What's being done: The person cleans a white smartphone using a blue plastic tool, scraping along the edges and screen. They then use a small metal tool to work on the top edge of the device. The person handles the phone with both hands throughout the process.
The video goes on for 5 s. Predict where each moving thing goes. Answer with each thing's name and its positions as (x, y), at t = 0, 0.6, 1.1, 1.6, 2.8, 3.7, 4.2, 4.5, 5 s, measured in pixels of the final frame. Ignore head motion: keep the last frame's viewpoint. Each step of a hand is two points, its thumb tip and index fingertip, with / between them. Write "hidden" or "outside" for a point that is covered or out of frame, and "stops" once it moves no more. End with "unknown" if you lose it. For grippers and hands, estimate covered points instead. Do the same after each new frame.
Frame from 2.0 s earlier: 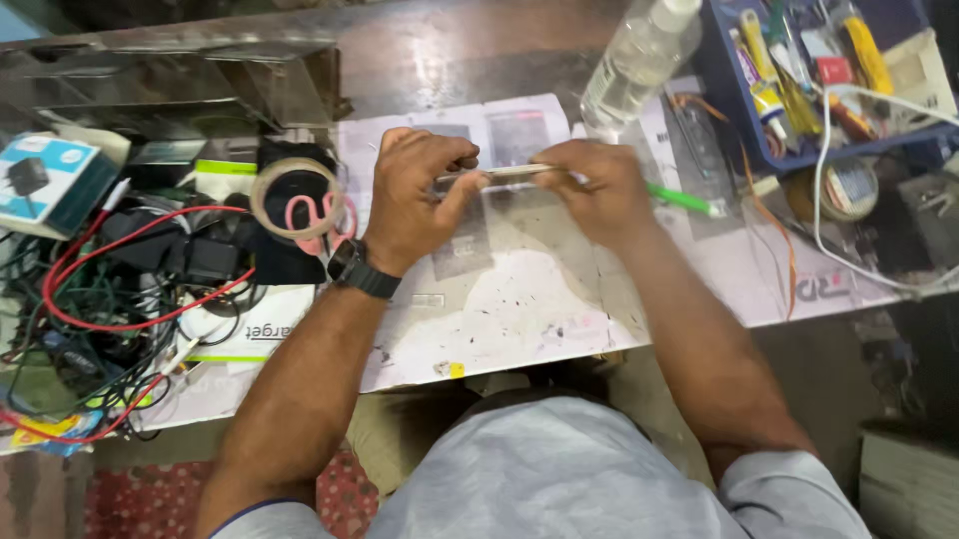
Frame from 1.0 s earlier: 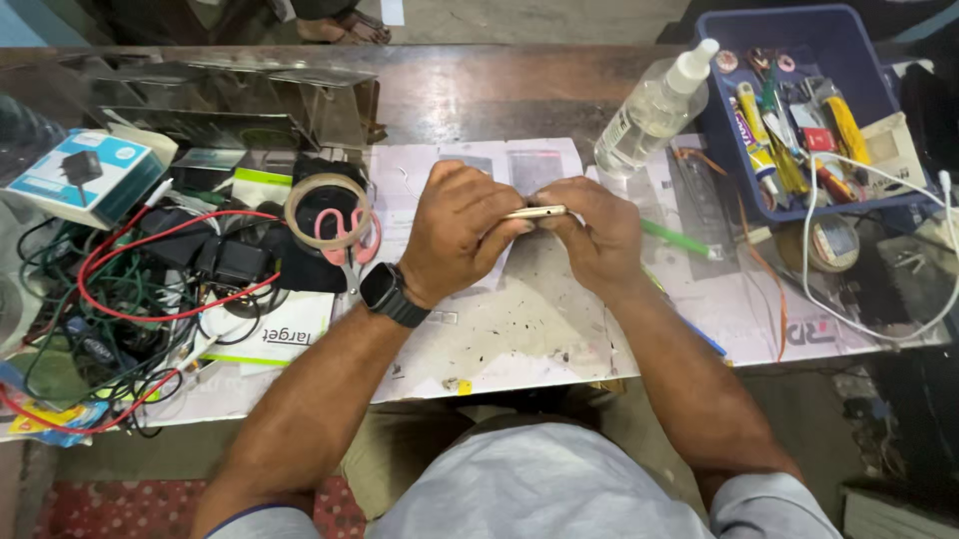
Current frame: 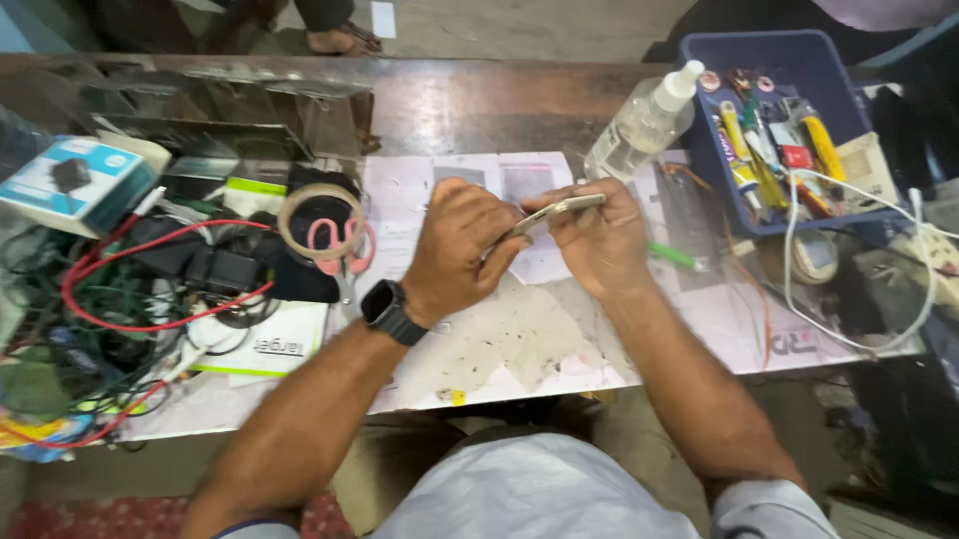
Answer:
white and gold smartphone: (554, 211) (535, 193) (458, 207) (448, 185) (448, 167) (449, 180) (447, 188) (451, 189) (458, 192)
left hand: (531, 244)/(523, 225) (506, 207)/(495, 205) (441, 180)/(452, 174) (428, 162)/(442, 154) (412, 137)/(461, 142) (412, 129)/(470, 142) (431, 146)/(476, 163) (440, 147)/(472, 163) (455, 150)/(474, 161)
right hand: (593, 216)/(581, 199) (567, 221)/(615, 163) (604, 252)/(701, 191) (471, 359)/(457, 336) (488, 295)/(478, 290) (519, 248)/(521, 237) (534, 207)/(550, 171) (593, 173)/(623, 144) (549, 206)/(562, 213)

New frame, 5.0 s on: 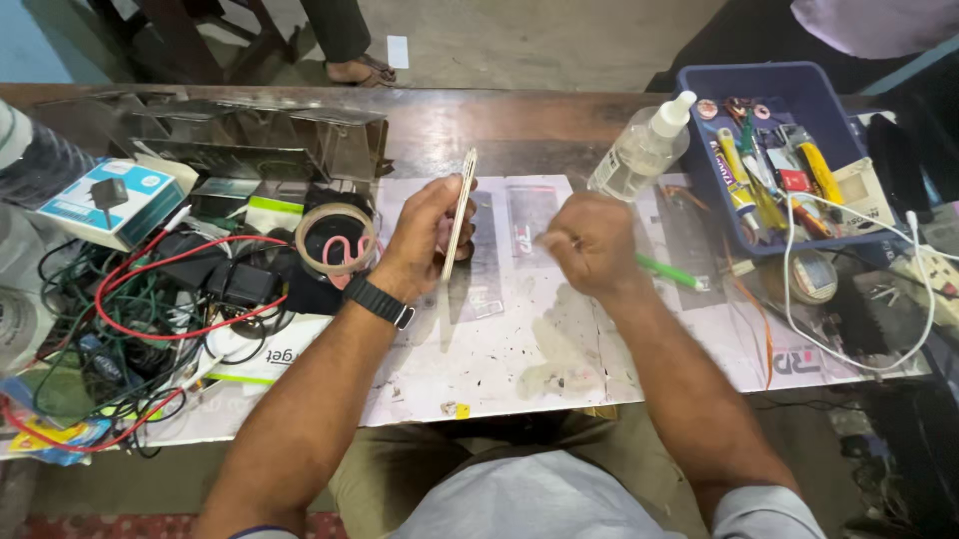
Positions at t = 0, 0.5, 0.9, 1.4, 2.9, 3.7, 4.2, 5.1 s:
white and gold smartphone: (458, 216) (464, 214) (459, 220) (456, 218) (497, 212) (500, 212) (501, 213) (519, 207)
left hand: (456, 178)/(474, 187) (455, 182)/(462, 198) (459, 185)/(468, 185) (450, 190)/(454, 176) (493, 216)/(497, 197) stops
right hand: (544, 230)/(556, 236) (793, 142)/(868, 100) (605, 207)/(655, 153) (504, 194)/(529, 126) (506, 216)/(512, 200) (506, 221)/(514, 200) (504, 219)/(513, 205) (564, 210)/(567, 197)

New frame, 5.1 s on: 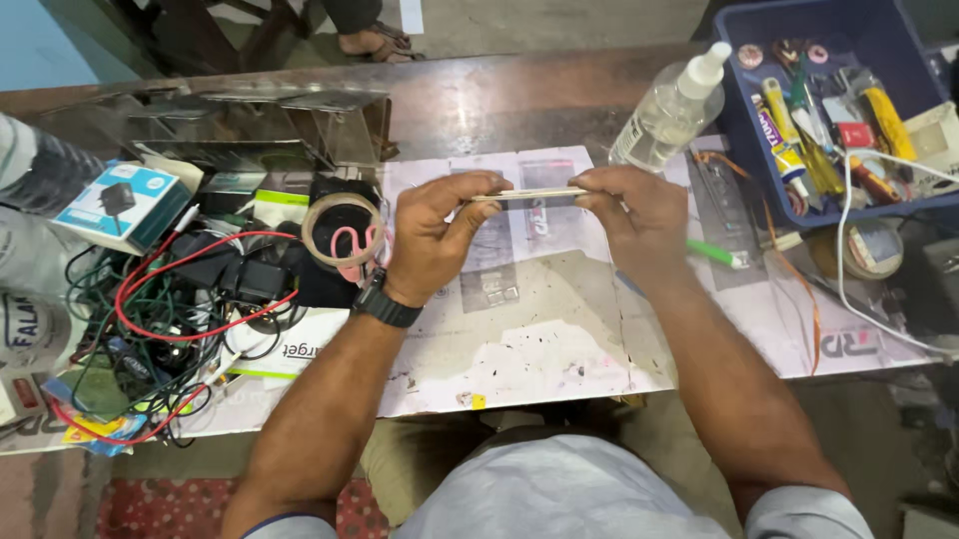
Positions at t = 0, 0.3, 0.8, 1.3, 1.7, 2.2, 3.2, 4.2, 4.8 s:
white and gold smartphone: (527, 195) (538, 198) (538, 193) (525, 188) (550, 189) (530, 174) (534, 175) (500, 152) (483, 181)
left hand: (499, 202)/(500, 184) (502, 211)/(501, 192) (496, 200)/(489, 183) (474, 182)/(466, 142) (502, 199)/(507, 179) (481, 187)/(486, 170) (487, 201)/(487, 174) (447, 168)/(449, 161) (431, 157)/(425, 150)
right hand: (579, 195)/(582, 181) (581, 196)/(580, 173) (583, 195)/(581, 178) (580, 198)/(570, 179) (622, 156)/(584, 177) (601, 184)/(582, 157) (596, 185)/(583, 174) (537, 185)/(544, 133) (562, 188)/(559, 178)

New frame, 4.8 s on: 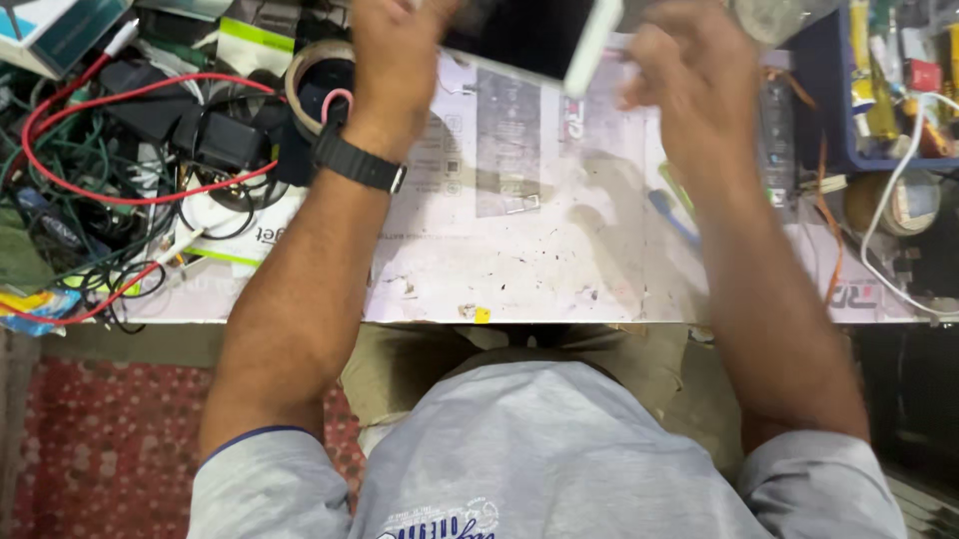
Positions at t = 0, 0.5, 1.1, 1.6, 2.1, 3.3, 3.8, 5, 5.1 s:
white and gold smartphone: (524, 30) (486, 26) (551, 148) (547, 156) (546, 157) (552, 147) stops
small metal SIM tray: (520, 204) (520, 207) (621, 89) (595, 98) (597, 103) (583, 93) (577, 84) (582, 89) (585, 88)
left hand: outside outside (543, 110)/(555, 93) (533, 128)/(551, 103) (533, 124)/(551, 100) (543, 120)/(560, 93) (544, 116)/(560, 93) (542, 103)/(554, 91) (544, 105)/(556, 93)
right hand: (629, 58)/(628, 42) (537, 207)/(526, 200) (620, 96)/(618, 74) (604, 107)/(615, 105) (593, 111)/(607, 93) (587, 98)/(610, 83) (587, 88)/(603, 70) (596, 103)/(606, 83) (599, 101)/(607, 83)

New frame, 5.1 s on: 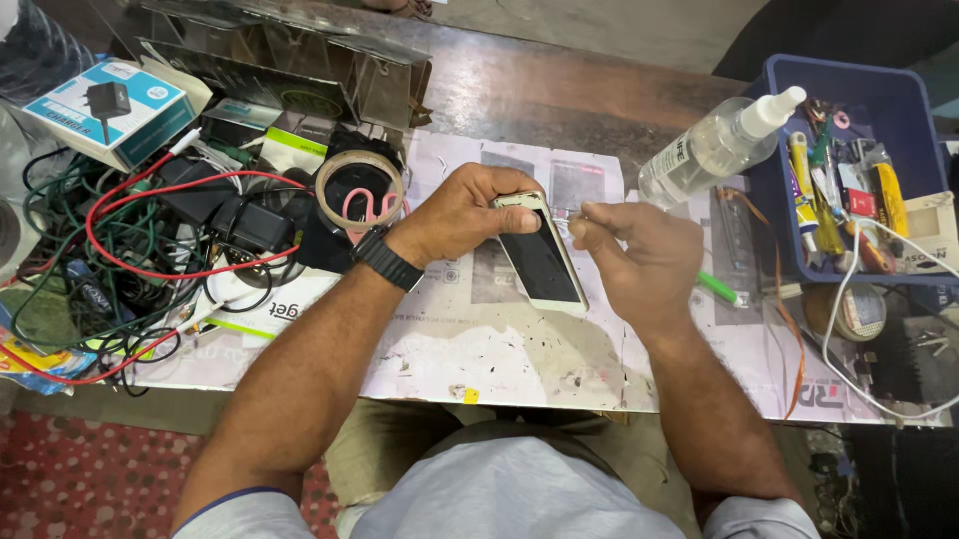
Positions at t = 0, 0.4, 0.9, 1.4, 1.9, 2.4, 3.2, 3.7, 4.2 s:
small metal SIM tray: (568, 214) (568, 214) (570, 219) (593, 207) (581, 221) (577, 226) (570, 226) (552, 242) hidden
left hand: (535, 223)/(545, 213) (538, 228)/(549, 216) (538, 233)/(548, 224) (537, 228)/(547, 219) (531, 231)/(539, 223) (529, 237)/(541, 225) (523, 241)/(536, 223) (525, 239)/(537, 220) (537, 232)/(542, 224)
right hand: (580, 224)/(585, 211) (578, 222)/(585, 206) (582, 225)/(585, 207) (609, 209)/(616, 186) (591, 241)/(597, 224) (584, 238)/(589, 215) (588, 224)/(589, 213) (566, 223)/(554, 218) (554, 223)/(559, 223)

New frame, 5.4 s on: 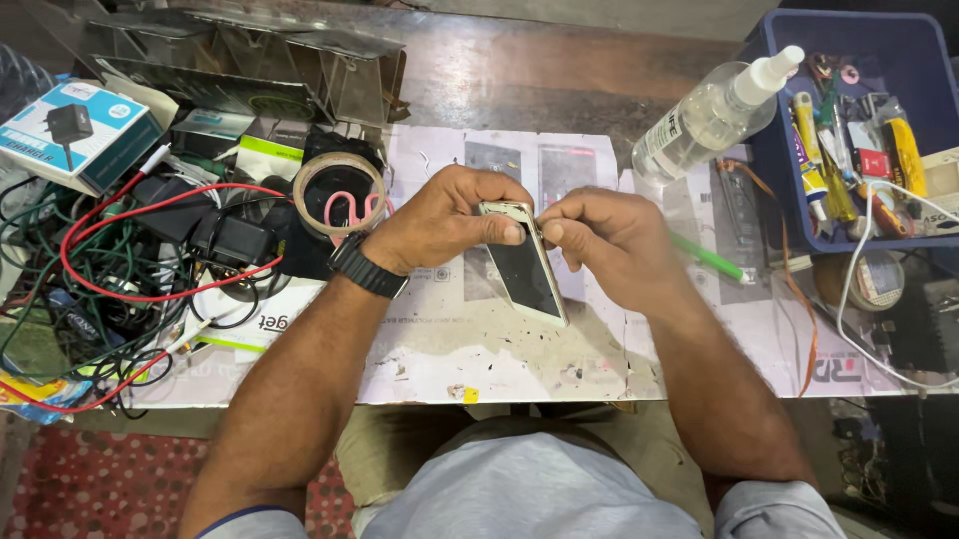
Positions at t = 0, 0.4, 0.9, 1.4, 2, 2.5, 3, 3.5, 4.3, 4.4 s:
white and gold smartphone: (524, 264) (525, 258) (523, 265) (518, 246) (532, 215) (557, 192) (561, 171) (533, 166) (554, 170) (541, 187)
left hand: (519, 236)/(531, 221) (526, 233)/(534, 223) (518, 239)/(528, 223) (512, 219)/(520, 203) (542, 195)/(540, 175) (546, 209)/(541, 194) (519, 178)/(514, 160) (481, 134)/(492, 131) (500, 165)/(521, 161) (497, 176)/(517, 162)
right hand: (551, 228)/(542, 229) (557, 233)/(558, 231) (576, 204)/(570, 230) (536, 265)/(533, 240) (564, 185)/(560, 166) (558, 199)/(561, 180) (625, 154)/(624, 142) (571, 199)/(593, 143) (591, 181)/(604, 157) (571, 210)/(587, 180)

